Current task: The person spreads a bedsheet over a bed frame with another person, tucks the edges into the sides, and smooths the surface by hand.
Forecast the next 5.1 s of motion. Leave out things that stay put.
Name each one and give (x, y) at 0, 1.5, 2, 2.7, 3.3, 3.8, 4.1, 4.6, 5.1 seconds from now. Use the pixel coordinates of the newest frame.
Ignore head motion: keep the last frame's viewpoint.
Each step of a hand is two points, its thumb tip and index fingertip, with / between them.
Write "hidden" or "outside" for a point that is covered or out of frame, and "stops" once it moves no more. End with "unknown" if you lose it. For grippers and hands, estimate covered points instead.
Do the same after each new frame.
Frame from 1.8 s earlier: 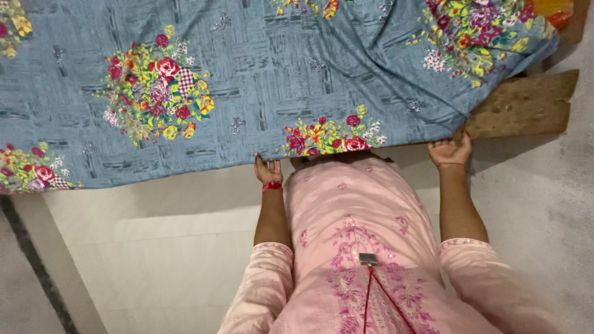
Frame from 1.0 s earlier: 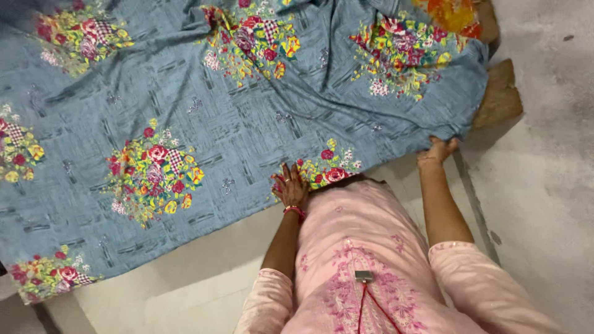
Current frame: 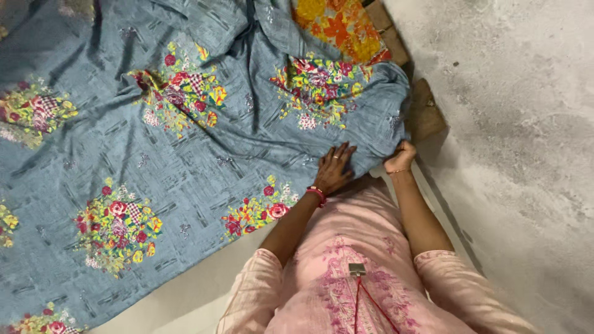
blue floral bedsheet: (181, 130) (191, 126) (196, 114) (190, 117) stops
left hand: (353, 173)/(350, 146) (306, 93)/(308, 82) (365, 22)/outside (369, 171)/(373, 141) (373, 160)/(382, 137) (387, 156)/(376, 122) (380, 150)/(375, 119) (371, 145)/(374, 119) (372, 119)/(360, 119)
right hand: (402, 137)/(400, 135) (384, 117)/(393, 105) (400, 97)/(411, 75) (398, 132)/(408, 130) (418, 146)/(413, 145) (395, 140)/(393, 133) (391, 144)/(391, 130) (383, 145)/(385, 127) (371, 154)/(369, 143)

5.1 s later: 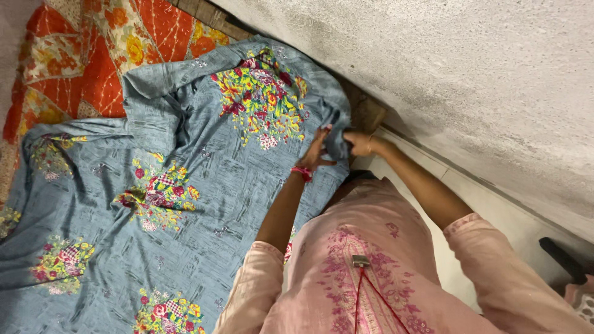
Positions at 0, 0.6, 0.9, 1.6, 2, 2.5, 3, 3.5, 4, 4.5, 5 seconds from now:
left hand: (328, 129)/(324, 129) (270, 129)/(255, 126) (322, 143)/(319, 141) (311, 140)/(310, 122) (298, 107)/(298, 107) (313, 152)/(303, 152) (362, 152)/(362, 126) (343, 176)/(334, 151) (337, 178)/(332, 154) (322, 173)/(302, 157) (285, 199)/(259, 208)
right hand: (351, 154)/(345, 144) (333, 157)/(329, 145) (332, 156)/(328, 149) (333, 134)/(348, 126) (323, 136)/(334, 130) (329, 122)/(329, 124) (358, 99)/(366, 91) (369, 123)/(382, 108) (359, 136)/(361, 114) (360, 135)/(361, 123) (360, 131)/(375, 97)

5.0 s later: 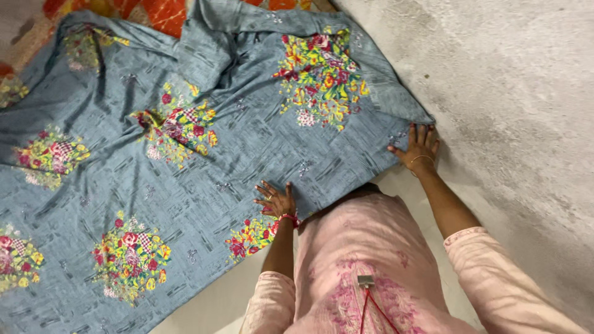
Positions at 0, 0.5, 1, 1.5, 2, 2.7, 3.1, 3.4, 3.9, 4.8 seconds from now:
blue floral bedsheet: (190, 153) (194, 148) (197, 151) (197, 153) (193, 148) (176, 129) (192, 100) (195, 109) (195, 106) (194, 104)
left hand: (290, 182)/(261, 181) (296, 171)/(269, 164) (304, 177)/(278, 171) (277, 158)/(264, 160) (249, 90)/(229, 85) outside (251, 40)/(217, 11) (259, 61)/(223, 40) (259, 63)/(222, 43) (254, 57)/(230, 25)
right hand: (388, 147)/(414, 121) (373, 137)/(392, 113) (363, 115)/(374, 92) (366, 116)/(377, 94) (370, 122)/(380, 100) (382, 139)/(392, 121) (382, 144)/(392, 124) (383, 148)/(394, 129) (381, 150)/(392, 129) (377, 138)/(386, 119)

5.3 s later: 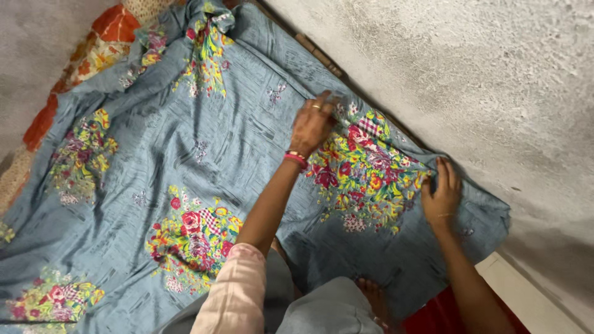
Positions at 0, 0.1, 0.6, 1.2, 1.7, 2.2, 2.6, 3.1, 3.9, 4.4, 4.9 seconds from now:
left hand: (323, 114)/(335, 101) (339, 131)/(350, 104) (346, 103)/(345, 82) (378, 123)/(382, 103) (397, 128)/(409, 110) (385, 138)/(395, 126) (380, 147)/(394, 135) (369, 166)/(380, 163) (345, 163)/(346, 160) (366, 143)/(375, 124) (379, 128)/(375, 127)
right hand: (424, 177)/(437, 158) (422, 172)/(436, 153) (432, 156)/(436, 155) (432, 162)/(450, 156) (416, 175)/(423, 154) (431, 175)/(429, 164) (421, 197)/(437, 181) (429, 210)/(458, 185) (431, 261)/(435, 240) (467, 238)/(471, 231) (471, 230)/(470, 232)

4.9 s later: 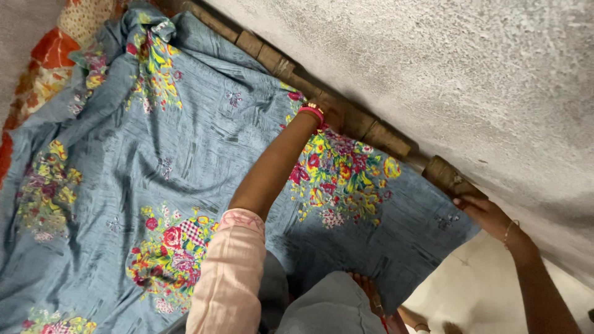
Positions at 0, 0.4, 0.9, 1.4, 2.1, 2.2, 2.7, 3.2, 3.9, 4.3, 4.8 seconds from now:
blue floral bedsheet: (190, 204) (192, 205) (191, 207) (192, 208) (193, 208) (195, 209) (193, 210) (194, 215) (198, 218) (180, 221) (188, 215)
left hand: (352, 114)/(349, 114) (353, 112)/(356, 110) (375, 126)/(364, 121) (371, 120)/(369, 121) (381, 151)/(380, 125) (381, 153)/(385, 127) (306, 131)/(287, 115) (283, 111)/(254, 95) (242, 141)/(228, 119) (220, 99)/(199, 84) (222, 97)/(201, 84)
right hand: (459, 203)/(459, 205) (471, 195)/(470, 189) (454, 188)/(454, 184) (458, 183)/(460, 182) (428, 192)/(443, 180) (423, 193)/(444, 177) (352, 181)/(357, 161) (324, 160)/(329, 130) (335, 155)/(341, 128) (343, 160)/(350, 133) (350, 160)/(358, 136)

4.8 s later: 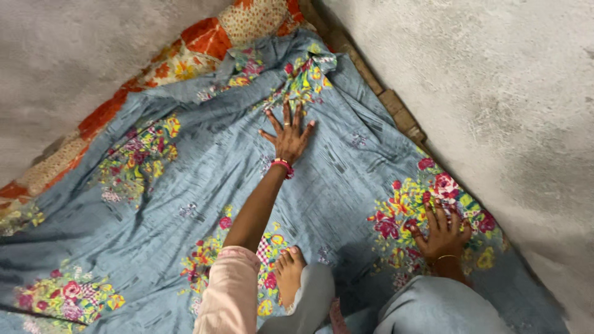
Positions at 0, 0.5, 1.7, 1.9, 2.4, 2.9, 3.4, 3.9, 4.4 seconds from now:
blue floral bedsheet: (241, 223) (238, 218) (227, 194) (228, 200) (250, 204) (265, 191) (270, 197) (267, 195) (258, 194)
left hand: (315, 125)/(299, 106) (324, 128)/(310, 104) (334, 151)/(332, 133) (329, 152)/(328, 137) (320, 145)/(315, 150) (313, 72)/(308, 79) (300, 46)/(295, 52) (290, 47)/(287, 52) (329, 92)/(338, 84)
right hand: (413, 227)/(429, 207) (364, 98)/(364, 91) (311, 148)/(300, 132) (328, 133)/(324, 113) (306, 96)/(307, 86) (256, 28)/(236, 7) (373, 117)/(387, 98) (379, 127)/(378, 103) (362, 129)/(373, 117)

